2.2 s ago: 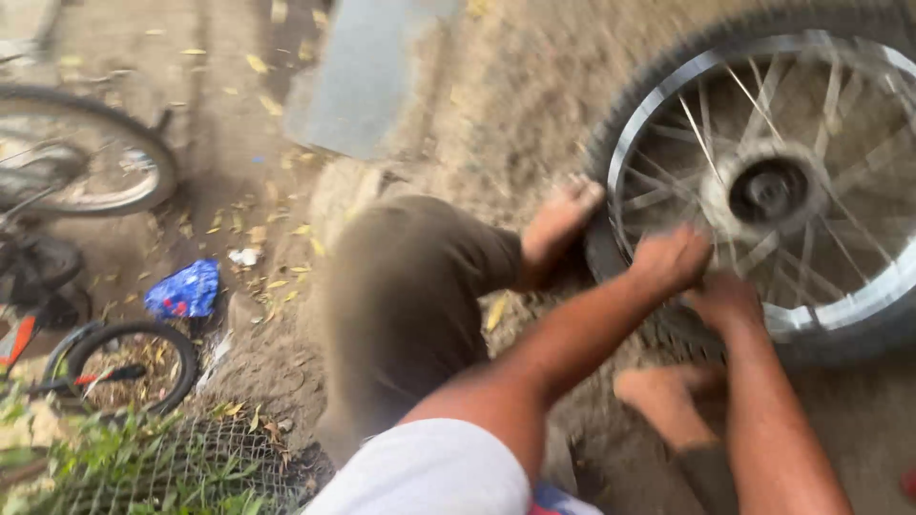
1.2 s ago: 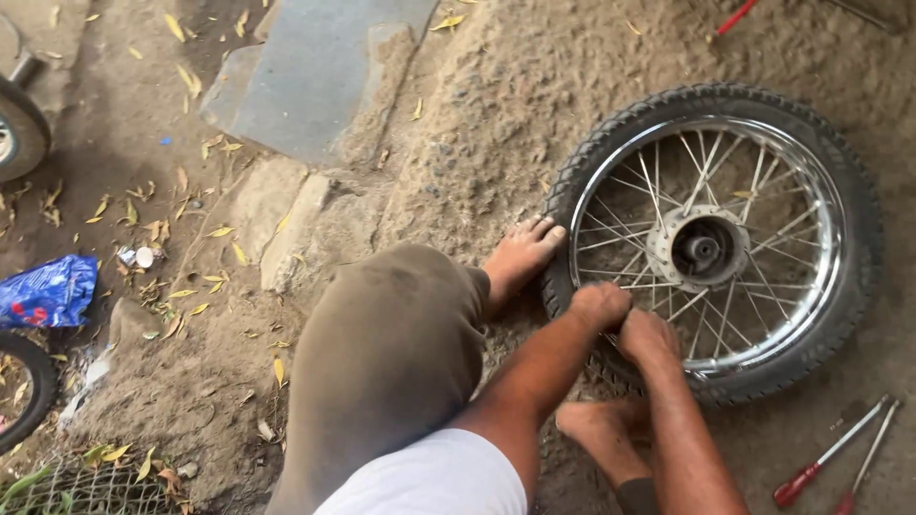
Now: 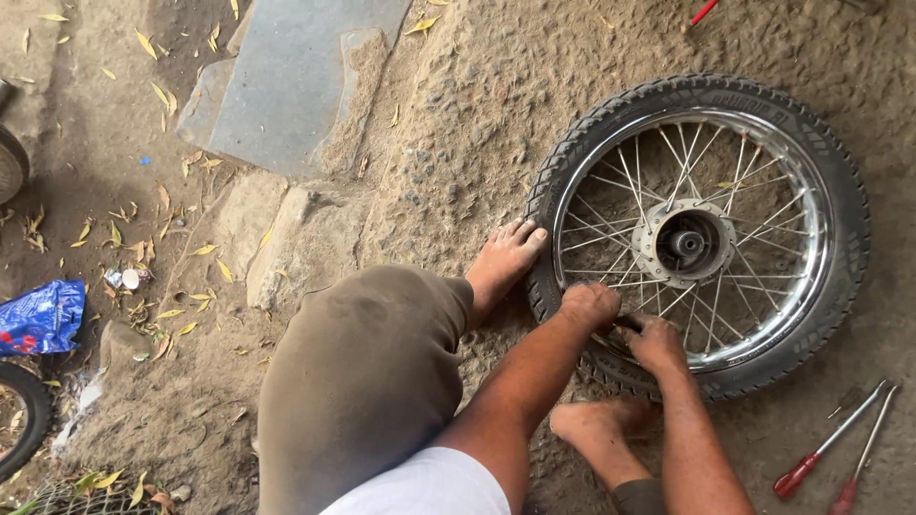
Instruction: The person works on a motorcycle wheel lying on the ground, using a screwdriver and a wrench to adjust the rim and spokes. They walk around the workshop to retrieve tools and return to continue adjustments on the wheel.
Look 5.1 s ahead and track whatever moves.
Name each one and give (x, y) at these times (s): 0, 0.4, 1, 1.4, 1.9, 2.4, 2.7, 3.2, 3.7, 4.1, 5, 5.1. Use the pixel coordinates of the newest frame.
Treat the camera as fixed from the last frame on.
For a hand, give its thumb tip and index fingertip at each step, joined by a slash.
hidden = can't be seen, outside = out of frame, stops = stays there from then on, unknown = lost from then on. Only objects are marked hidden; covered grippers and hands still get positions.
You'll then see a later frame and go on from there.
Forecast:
right hand: (619, 331)/(629, 314) (621, 332)/(623, 327) (617, 328)/(629, 308) (622, 338)/(622, 334) (622, 329)/(629, 312) (617, 329)/(625, 310) (620, 333)/(620, 328) (631, 330)/(631, 312) (612, 329)/(624, 305) (619, 320)/(622, 309) (619, 327)/(628, 305) (614, 328)/(622, 313)

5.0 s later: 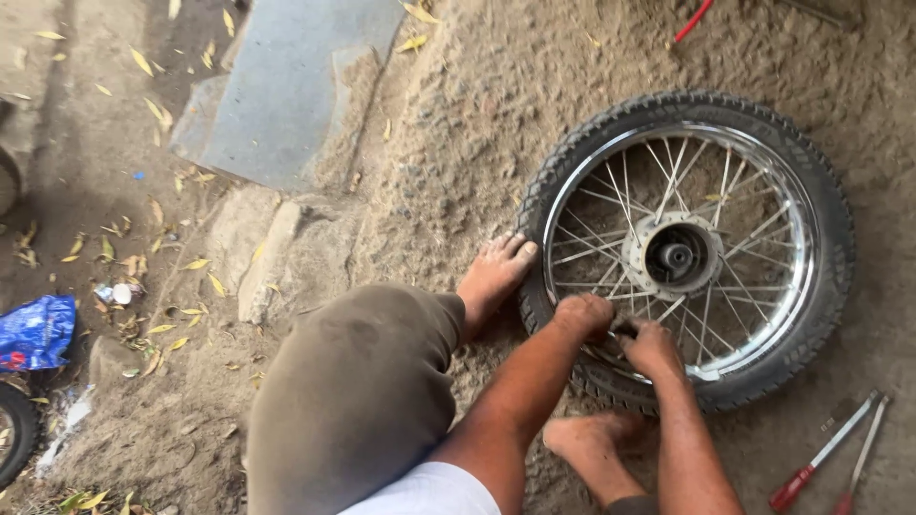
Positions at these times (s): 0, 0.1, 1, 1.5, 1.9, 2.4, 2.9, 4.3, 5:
metal ring wrench: (625, 329) (625, 329) (619, 329) (617, 334) (620, 327) (609, 330) (613, 331) (597, 334) (747, 292)
left hand: (607, 326)/(606, 317) (607, 330)/(602, 320) (603, 330)/(601, 324) (597, 334)/(595, 322) (600, 334)/(598, 322) (606, 328)/(595, 318) (608, 347)/(599, 325) (585, 328)/(586, 327) (587, 328)/(581, 325)
right hand: (611, 340)/(620, 317) (606, 340)/(614, 325) (613, 341)/(619, 326) (609, 349)/(612, 342) (618, 341)/(623, 323) (609, 348)/(613, 343) (608, 338)/(614, 320) (601, 341)/(598, 340) (719, 282)/(745, 277)

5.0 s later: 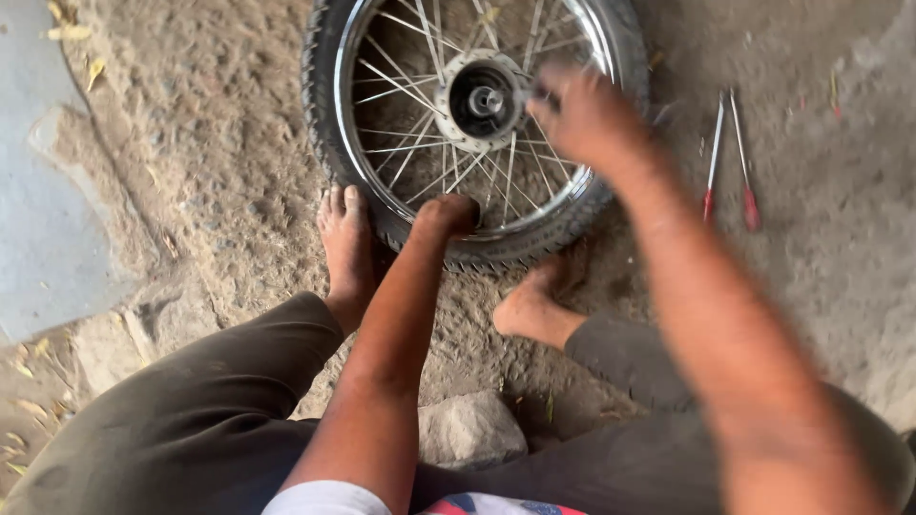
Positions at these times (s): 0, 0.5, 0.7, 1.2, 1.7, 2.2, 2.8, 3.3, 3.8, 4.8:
metal ring wrench: (544, 94) (739, 221) (749, 163) (726, 164) (721, 165) (728, 165) (737, 161) (746, 154) (752, 166) hidden
left hand: (472, 215)/(469, 215) (471, 216)/(461, 224) (477, 219)/(477, 222) (474, 224)/(471, 224) (475, 220)/(464, 228) (467, 219)/(459, 229) (468, 222)/(469, 228) (455, 230)/(459, 232) (457, 219)/(463, 222) (444, 216)/(449, 222)
right hand: (515, 103)/(535, 82) (717, 237)/(726, 216) (743, 185)/(752, 182) (714, 185)/(719, 163) (712, 186)/(721, 156) (720, 190)/(724, 166) (735, 189)/(739, 172) (737, 180)/(743, 158) (743, 175)/(746, 182) (741, 177)/(746, 200)

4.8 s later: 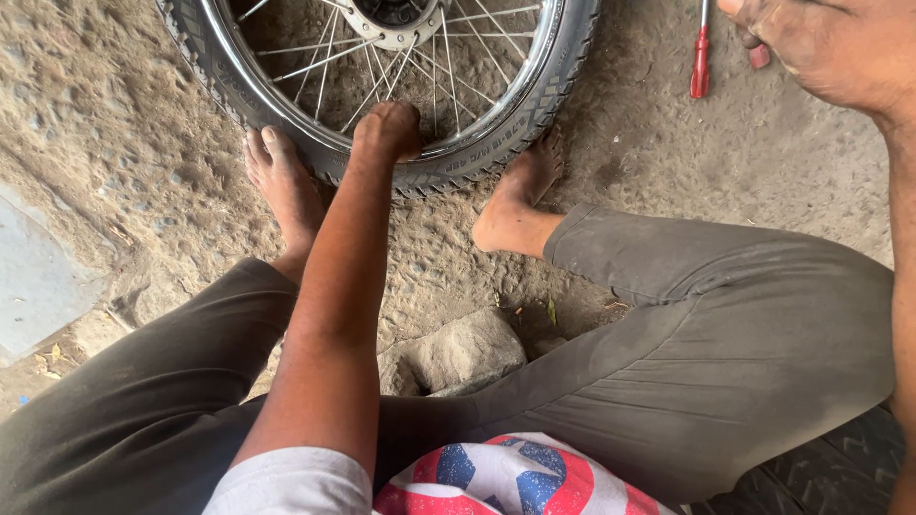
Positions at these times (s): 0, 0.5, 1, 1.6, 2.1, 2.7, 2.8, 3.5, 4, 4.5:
metal ring wrench: hidden hidden hidden hidden hidden hidden hidden (796, 121) (672, 143) (614, 173)
left hand: (398, 135)/(407, 141) (425, 133)/(410, 141) (415, 130)/(409, 137) (409, 132)/(409, 142) (405, 135)/(414, 137) (410, 123)/(415, 133) (406, 115)/(408, 120) (747, 64)/(763, 6) (487, 59)/(491, 41) (468, 98)/(471, 87)
right hand: (722, 1)/(732, 33) (717, 5)/(727, 16) (713, 9)/(730, 27) (722, 10)/(741, 47) (720, 13)/(743, 52) (730, 8)/(739, 48) (739, 5)/(739, 45) outside/(731, 21) (637, 110)/(647, 114) (668, 73)/(699, 47)

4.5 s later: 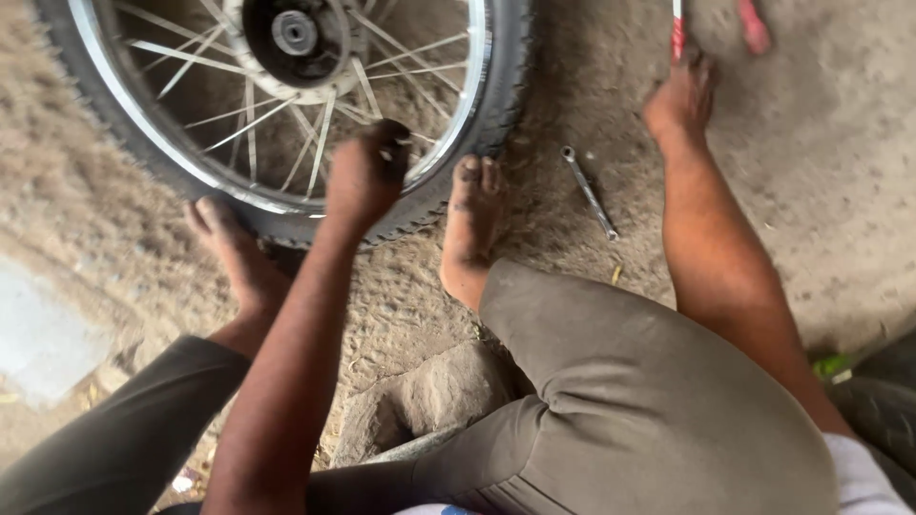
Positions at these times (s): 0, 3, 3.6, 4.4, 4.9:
screwdriver with bright red handle: (678, 29) outside outside hidden hidden
screwdriver with dull red handle: (753, 23) (753, 23) outside outside hidden
left hand: (404, 141)/(407, 128) outside outside outside outside

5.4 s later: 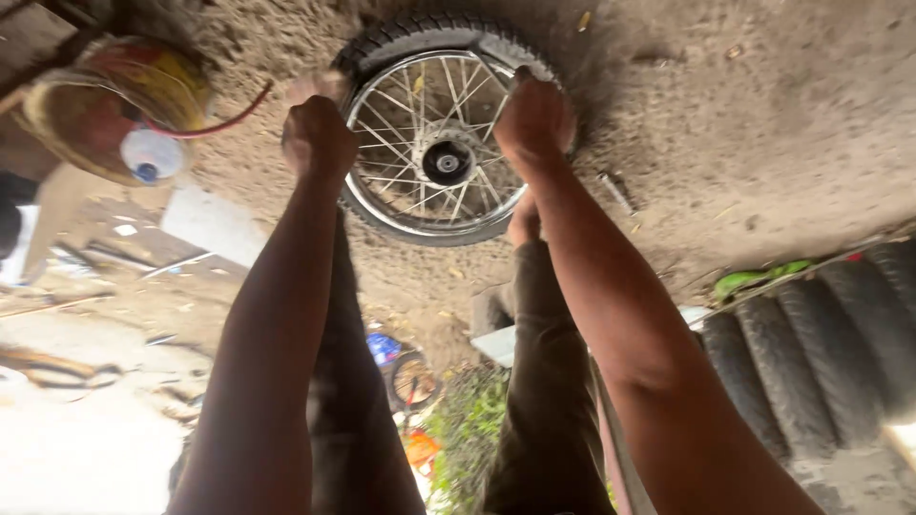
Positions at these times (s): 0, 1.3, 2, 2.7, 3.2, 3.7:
screwdriver with bright red handle: hidden (308, 102) (348, 72) (350, 71) hidden hidden
screwdriver with dull red handle: (494, 66) (498, 67) (506, 62) (513, 57) (508, 64) (633, 296)
left hand: (337, 128)/(332, 118) (326, 84)/(315, 54) (349, 21)/(340, 7) (331, 12)/outside unknown
right hand: (520, 100)/(514, 67) (496, 114)/(500, 103) (506, 113)/(509, 96) (498, 87)/(497, 84) (489, 91)/(490, 92) (611, 280)/(613, 271)

